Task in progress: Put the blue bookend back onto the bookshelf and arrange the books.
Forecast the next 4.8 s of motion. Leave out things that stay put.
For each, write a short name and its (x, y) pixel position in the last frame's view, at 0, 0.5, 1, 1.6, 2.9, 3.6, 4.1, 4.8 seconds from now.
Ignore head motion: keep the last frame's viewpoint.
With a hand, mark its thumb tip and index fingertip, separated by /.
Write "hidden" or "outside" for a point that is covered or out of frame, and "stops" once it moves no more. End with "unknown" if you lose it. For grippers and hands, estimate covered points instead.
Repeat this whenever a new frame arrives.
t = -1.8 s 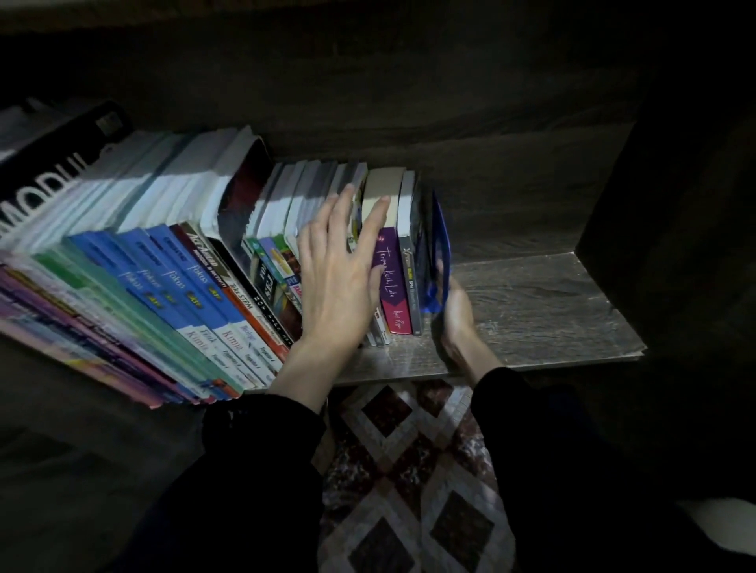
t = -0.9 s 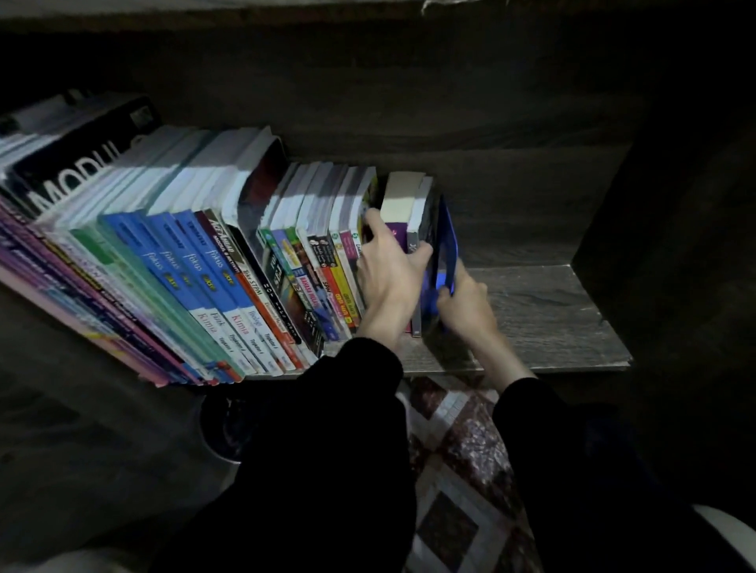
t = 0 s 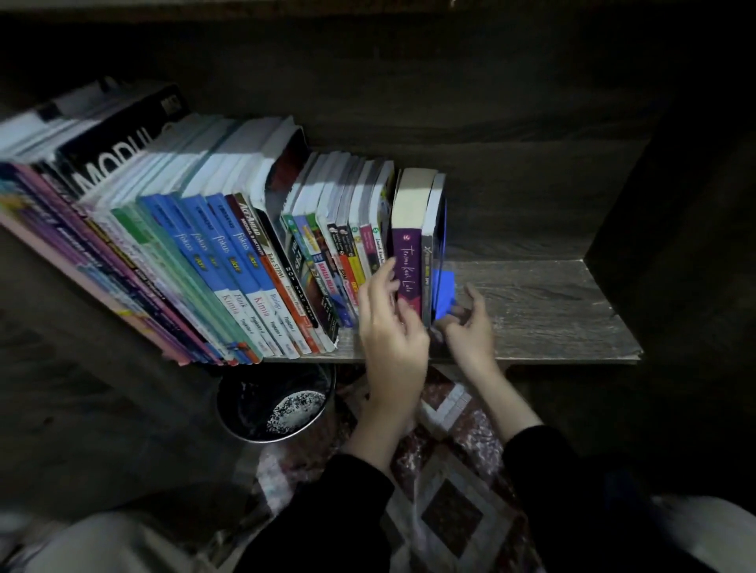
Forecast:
blue bookend: (443, 269) (443, 269) (443, 269) (443, 269) (443, 269) (441, 252) (436, 255) (429, 273)
left hand: (398, 298)/(379, 254) (362, 305)/(366, 313) (333, 315)/(337, 300) (243, 359)/(258, 356) (246, 341)/(138, 329) (361, 329)/(376, 312) (357, 324)/(365, 318) (310, 344)/(320, 342)
right hand: (445, 322)/(465, 286) (406, 305)/(407, 285) (381, 314)/(379, 307) (304, 334)/(293, 325) (287, 362)/(315, 319) (432, 245)/(406, 255) (426, 252)/(426, 258) (360, 342)/(387, 311)

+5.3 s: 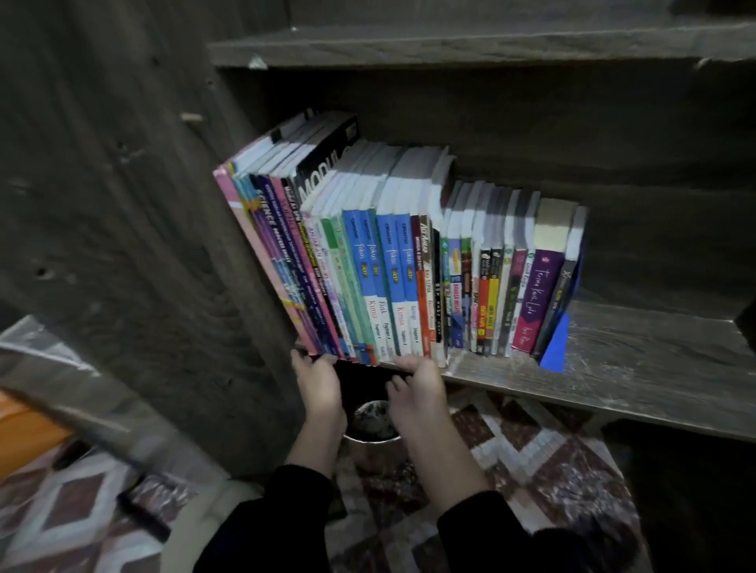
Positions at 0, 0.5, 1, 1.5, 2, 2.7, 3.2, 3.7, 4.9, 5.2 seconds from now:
blue bookend: (568, 305) (568, 305) (568, 305) (567, 282) (570, 285) (569, 300) (569, 300) (566, 292) (579, 297) (579, 297)
left hand: (345, 352)/(318, 349) (302, 336)/(307, 325) (437, 356)/(446, 352) (502, 330)/(500, 320) (503, 319)/(474, 324) (471, 325)/(469, 324) (466, 325)/(466, 316) (468, 320)/(465, 311) (471, 313)/(467, 309) (470, 314)/(468, 312)
right hand: (392, 365)/(397, 353) (339, 344)/(341, 343) (484, 362)/(485, 354) (522, 348)/(561, 282) (538, 338)/(568, 286) (511, 352)/(521, 330) (519, 369)/(523, 357) (538, 316)/(574, 254) (535, 372)/(535, 349) (507, 375)/(525, 349)

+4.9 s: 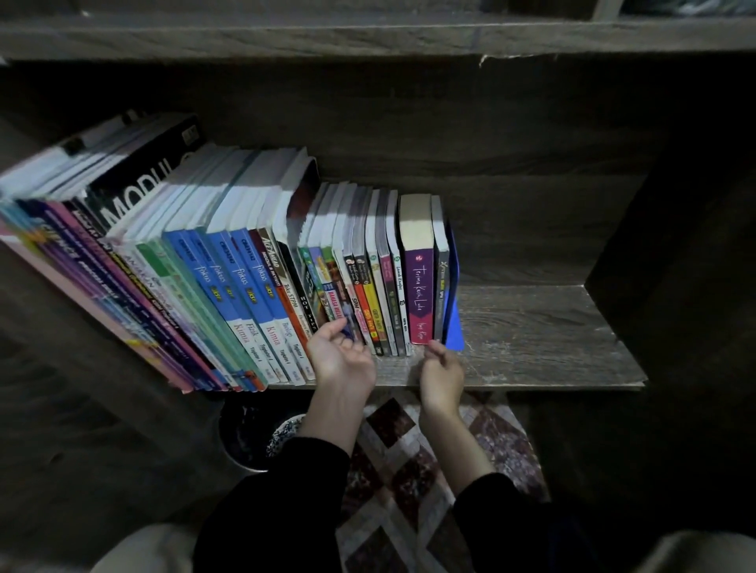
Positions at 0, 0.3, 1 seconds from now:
left hand: (352, 319)/(352, 314) (351, 320)/(353, 317) (248, 373)/(255, 360)
right hand: (425, 364)/(424, 342) (398, 374)/(416, 343) (316, 377)/(307, 362)

